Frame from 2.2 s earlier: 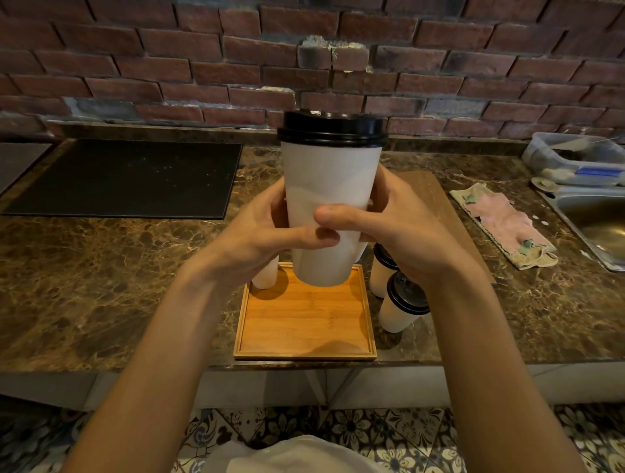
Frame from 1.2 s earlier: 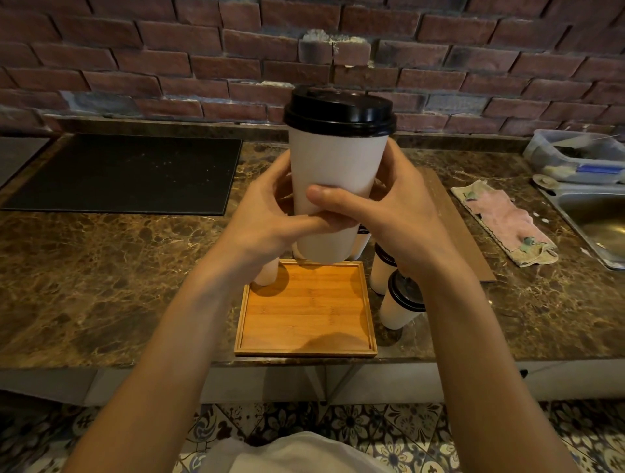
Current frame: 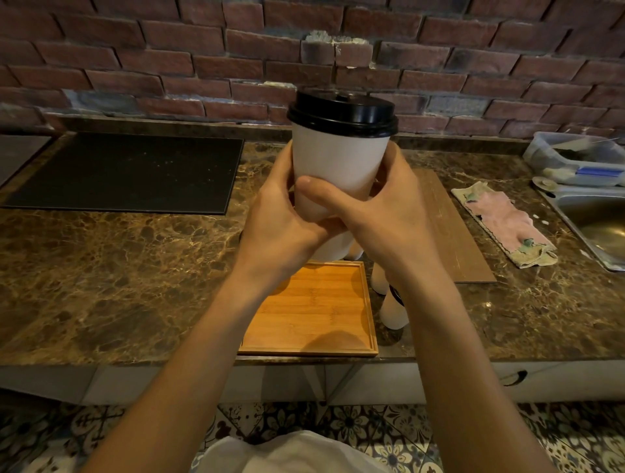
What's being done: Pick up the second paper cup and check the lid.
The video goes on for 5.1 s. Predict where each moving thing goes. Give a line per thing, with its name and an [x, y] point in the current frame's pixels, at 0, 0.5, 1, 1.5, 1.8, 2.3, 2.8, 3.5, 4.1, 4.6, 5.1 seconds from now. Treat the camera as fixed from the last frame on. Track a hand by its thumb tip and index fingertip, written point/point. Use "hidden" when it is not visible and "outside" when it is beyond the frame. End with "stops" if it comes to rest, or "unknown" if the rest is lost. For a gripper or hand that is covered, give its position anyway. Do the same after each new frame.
white paper cup with black lid: [337, 170] [329, 185] [332, 189] [330, 178] [334, 174] [336, 178] [327, 163] [328, 162] [321, 161] [323, 155] [323, 166]
left hand: [355, 218]/[315, 137] [345, 231]/[327, 161] [338, 232]/[329, 169] [346, 218]/[316, 145] [344, 218]/[320, 141] [332, 232]/[328, 153] [335, 212]/[311, 134] [328, 222]/[320, 151] [330, 211]/[315, 147] [342, 209]/[313, 132] [332, 229]/[330, 161]
right hand: [304, 181]/[352, 130] [312, 202]/[330, 146] [316, 203]/[330, 150] [303, 186]/[340, 141] [310, 187]/[343, 133] [328, 198]/[332, 150] [305, 185]/[339, 125] [303, 196]/[336, 122] [303, 186]/[327, 136] [292, 178]/[338, 123] [312, 201]/[324, 138]

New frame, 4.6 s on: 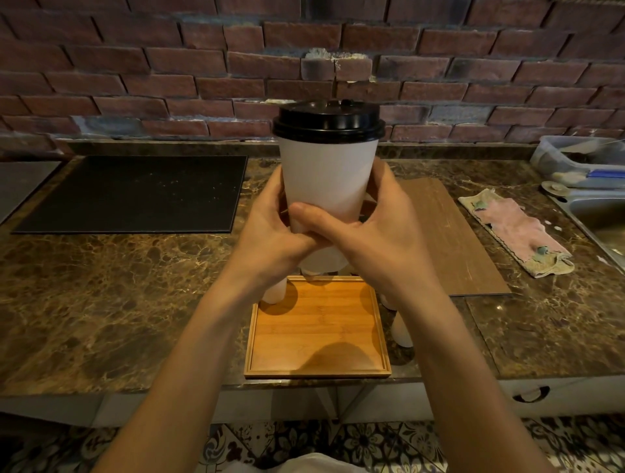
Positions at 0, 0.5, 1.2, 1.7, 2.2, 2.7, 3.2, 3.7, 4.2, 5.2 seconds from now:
white paper cup with black lid: [327, 181] [327, 194] [328, 184] [333, 182] [333, 198] [332, 178] [342, 179] [342, 192] [334, 175] [331, 198]
left hand: [349, 237]/[316, 158] [339, 261]/[334, 186] [347, 246]/[322, 168] [339, 238]/[328, 169] [338, 256]/[327, 178] [345, 227]/[309, 150] [340, 231]/[330, 154] [340, 251]/[329, 169] [344, 225]/[306, 143] [338, 253]/[329, 177]
right hand: [296, 208]/[341, 148] [317, 232]/[327, 164] [304, 212]/[338, 151] [315, 211]/[336, 152] [324, 226]/[328, 171] [306, 197]/[344, 143] [325, 203]/[353, 143] [330, 228]/[346, 161] [309, 195]/[348, 138] [327, 227]/[341, 162]

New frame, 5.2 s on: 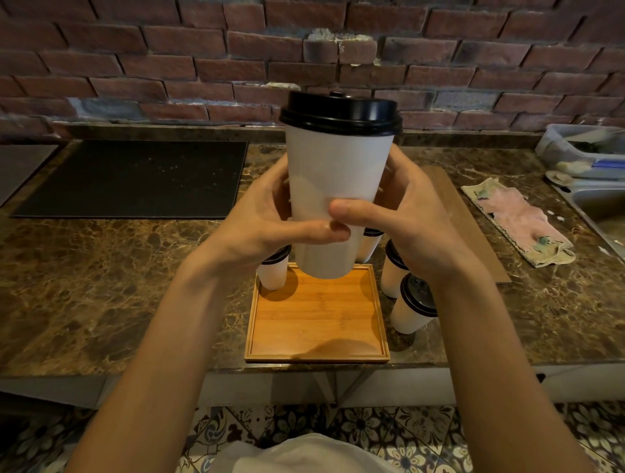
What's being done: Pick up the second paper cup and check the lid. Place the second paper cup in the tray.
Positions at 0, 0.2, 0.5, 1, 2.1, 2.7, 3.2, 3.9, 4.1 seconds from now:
white paper cup with black lid: [335, 179] [339, 179] [343, 168] [339, 168] [340, 242] [302, 306] [286, 311] [268, 321] [266, 324]
left hand: [341, 235]/[332, 158] [343, 232]/[331, 154] [349, 219]/[327, 138] [344, 212]/[315, 128] [240, 285]/[224, 260] [244, 310]/[234, 289] [241, 304]/[233, 285] [246, 310]/[232, 282] [244, 307]/[232, 280]
right hand: [331, 209]/[345, 143] [335, 204]/[345, 142] [325, 190]/[352, 128] [317, 184]/[360, 123] [315, 278]/[355, 217] [281, 334]/[309, 284] [260, 335]/[290, 282] [259, 350]/[272, 287] [300, 295]/[319, 259]

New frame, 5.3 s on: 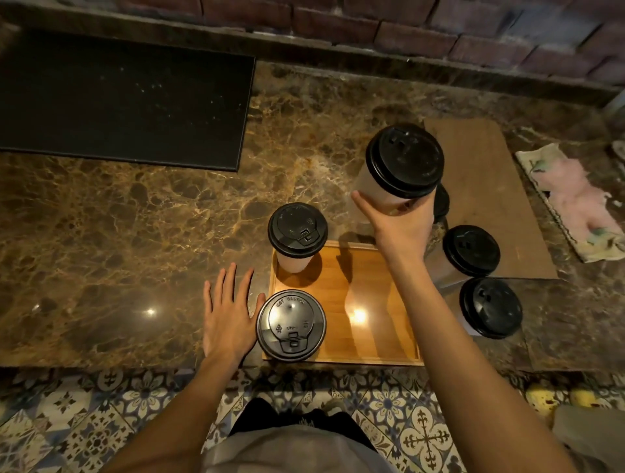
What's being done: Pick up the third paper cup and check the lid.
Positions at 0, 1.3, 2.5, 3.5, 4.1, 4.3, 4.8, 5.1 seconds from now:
white paper cup with black lid: [394, 176] outside outside outside outside [609, 141] outside outside
left hand: [264, 297]/[246, 264] [612, 408]/[535, 221] [624, 251]/[591, 76] outside/[585, 40] outside/[527, 41] [536, 219]/[497, 59] [603, 296]/[584, 103] outside/[585, 140]

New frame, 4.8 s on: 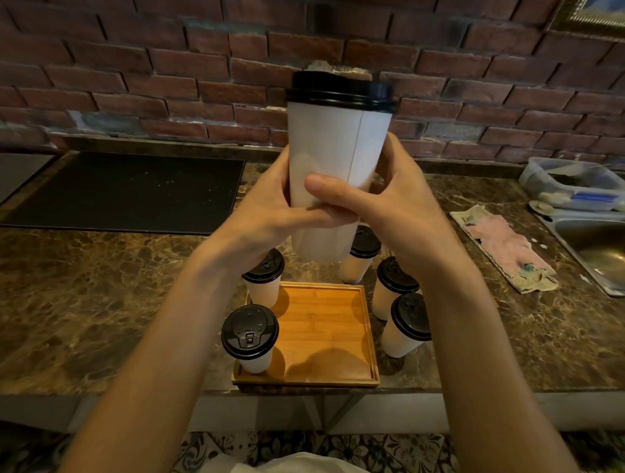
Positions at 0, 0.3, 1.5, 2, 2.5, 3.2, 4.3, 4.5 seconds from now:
white paper cup with black lid: [335, 161] [337, 176] [339, 155] [341, 176] [336, 162] [346, 161] [342, 149] [341, 146]
left hand: [345, 219]/[329, 150] [344, 227]/[333, 162] [344, 208]/[327, 133] [350, 229]/[331, 154] [350, 213]/[307, 125] [347, 234]/[330, 145] [344, 218]/[309, 128] [345, 218]/[323, 134]
right hand: [311, 183]/[346, 127] [326, 200]/[339, 139] [319, 175]/[349, 122] [342, 198]/[337, 152] [316, 182]/[351, 130] [327, 189]/[353, 126] [303, 181]/[363, 121] [310, 186]/[355, 123]

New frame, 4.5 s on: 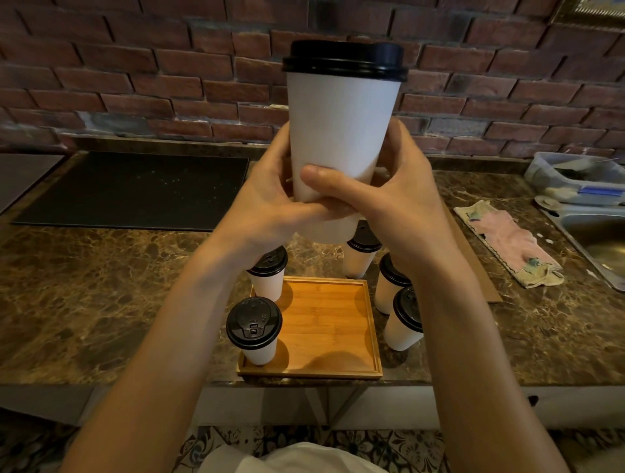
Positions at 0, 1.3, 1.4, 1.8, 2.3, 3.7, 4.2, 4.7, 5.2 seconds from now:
white paper cup with black lid: [339, 137] [329, 146] [331, 146] [336, 160] [335, 165] [340, 167] [336, 165] [334, 160] [338, 153]
left hand: [343, 207]/[322, 125] [346, 202]/[307, 125] [344, 203]/[310, 126] [356, 217]/[329, 147] [344, 215]/[335, 159] [348, 222]/[338, 155] [352, 222]/[331, 153] [347, 209]/[319, 139] [348, 214]/[326, 141]
right hand: [308, 174]/[353, 115] [299, 175]/[357, 119] [304, 175]/[356, 117] [330, 192]/[349, 133] [334, 195]/[343, 145] [338, 198]/[344, 148] [325, 189]/[342, 136] [303, 190]/[350, 130] [324, 191]/[353, 127]

